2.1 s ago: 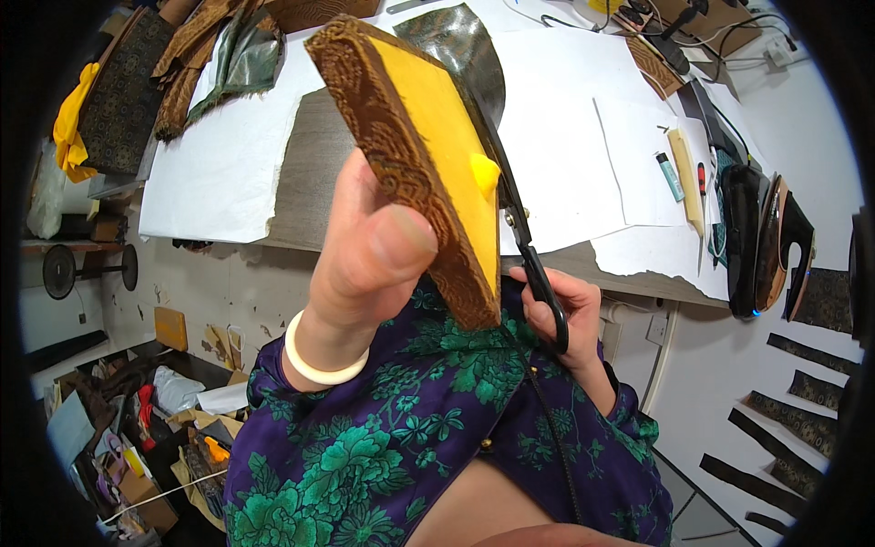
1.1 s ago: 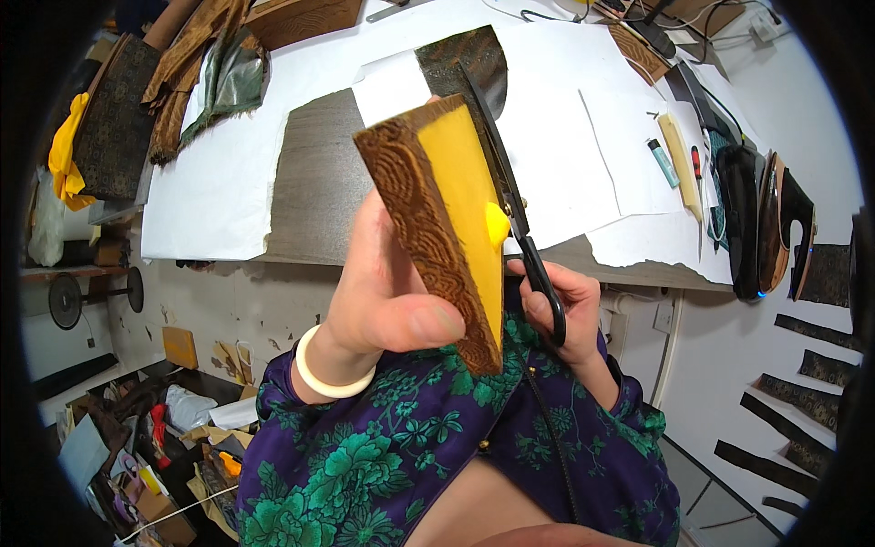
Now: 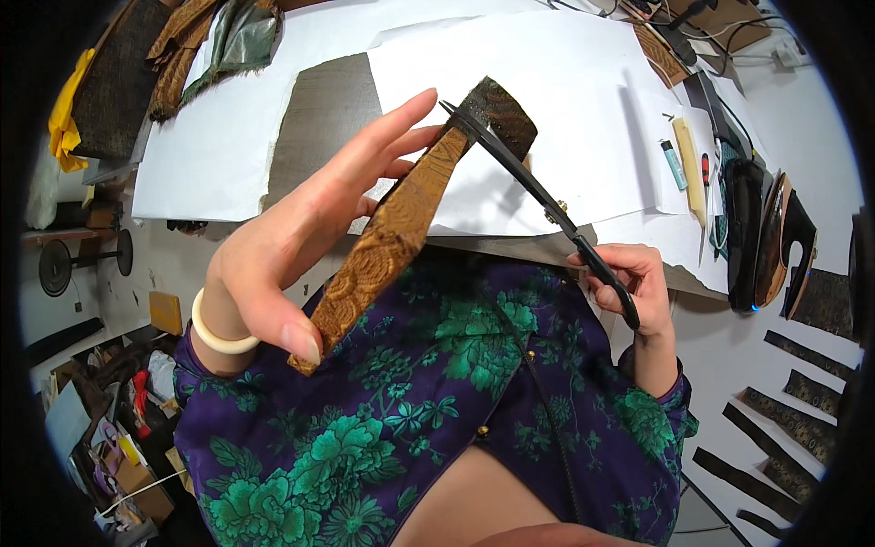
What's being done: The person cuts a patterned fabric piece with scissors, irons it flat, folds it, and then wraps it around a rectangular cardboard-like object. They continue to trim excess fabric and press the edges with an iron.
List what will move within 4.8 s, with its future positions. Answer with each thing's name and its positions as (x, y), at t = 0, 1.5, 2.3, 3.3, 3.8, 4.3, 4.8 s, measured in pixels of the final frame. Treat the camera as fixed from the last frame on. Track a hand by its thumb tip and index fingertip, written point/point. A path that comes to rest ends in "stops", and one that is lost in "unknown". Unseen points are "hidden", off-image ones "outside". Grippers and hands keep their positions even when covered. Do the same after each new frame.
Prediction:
brown patterned fabric-covered box with yellow lining: (390, 239) (361, 227) (450, 187) (389, 189) (390, 179) (400, 206) (369, 170)
large black scissors: (558, 216) (549, 218) (590, 125) (549, 187) (564, 116) (544, 98) (558, 113)
L-shaped patterned fabric offcut: (503, 116) (467, 128) hidden (455, 189) stops
left hand: (315, 356)/(405, 110) (281, 330)/(377, 107) (438, 325)/(295, 69) (369, 295)/(372, 82) (314, 276)/(410, 81) (318, 272)/(386, 106) (281, 231)/(354, 101)
right hand: (588, 298)/(574, 256) (581, 297)/(571, 261) (534, 174)/(543, 166) (558, 268)/(557, 226) (514, 172)/(535, 145) (497, 121)/(519, 100) (512, 163)/(534, 134)

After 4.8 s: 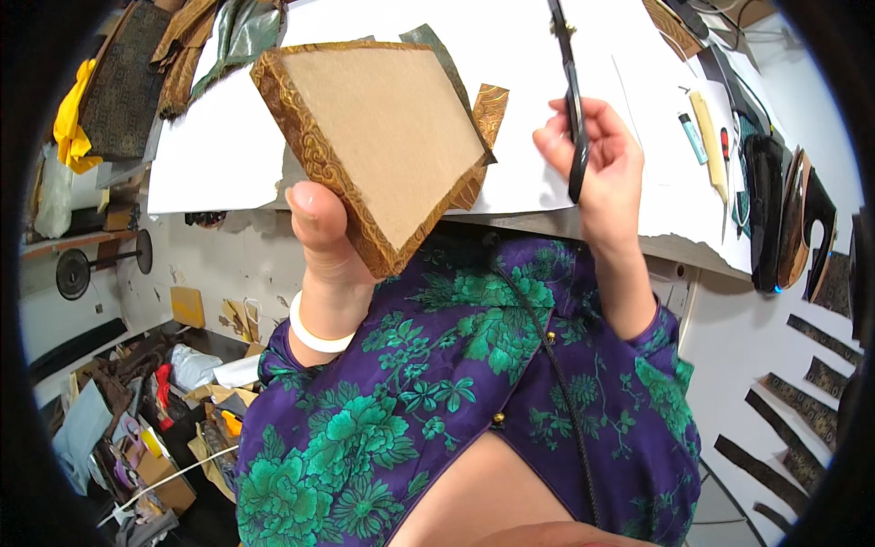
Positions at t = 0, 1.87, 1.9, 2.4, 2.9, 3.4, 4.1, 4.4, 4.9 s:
brown patterned fabric-covered box with yellow lining: (376, 144) (337, 92) (337, 94) (351, 103) (356, 99) (344, 98) (341, 96) (344, 92) (366, 91)
large black scissors: (569, 82) (512, 191) (512, 191) (509, 191) (509, 192) (507, 190) (507, 191) (506, 191) (505, 184)
left hand: (284, 205)/(359, 80) (176, 132)/(295, 26) (177, 132)/(295, 26) (197, 120)/(310, 28) (202, 119)/(299, 29) (187, 117)/(292, 23) (173, 110)/(295, 19) (181, 120)/(288, 19) (215, 123)/(314, 30)
right hand: (524, 133)/(546, 105) (535, 275)/(521, 236) (535, 274)/(521, 236) (530, 275)/(518, 235) (530, 274)/(518, 237) (528, 273)/(518, 236) (527, 275)/(517, 239) (525, 274)/(516, 239) (521, 271)/(514, 233)

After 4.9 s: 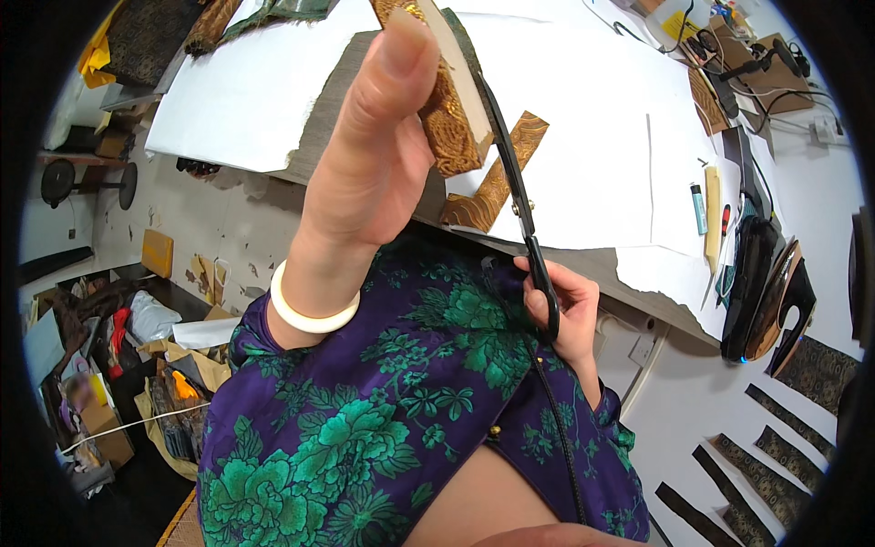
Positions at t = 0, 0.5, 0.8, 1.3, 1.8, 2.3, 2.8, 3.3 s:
brown patterned fabric-covered box with yellow lining: (447, 89) (456, 93) (457, 92) (477, 98) (484, 105) (490, 99) (511, 123) (498, 123)
large black scissors: (524, 212) (525, 210) (525, 210) (529, 207) (530, 205) (530, 203) (538, 201) (554, 194)
left hand: (276, 64)/(409, 6) (282, 66)/(418, 5) (309, 45)/outside (444, 69)/(489, 32) (467, 92)/(495, 38) (482, 94)/(503, 42) (537, 145)/(524, 73) (512, 136)/(508, 76)
right hand: (519, 298)/(520, 261) (518, 294)/(519, 258) (519, 294)/(519, 259) (521, 292)/(522, 254) (521, 287)/(523, 252) (522, 285)/(524, 252) (526, 279)/(529, 245) (548, 270)/(550, 239)

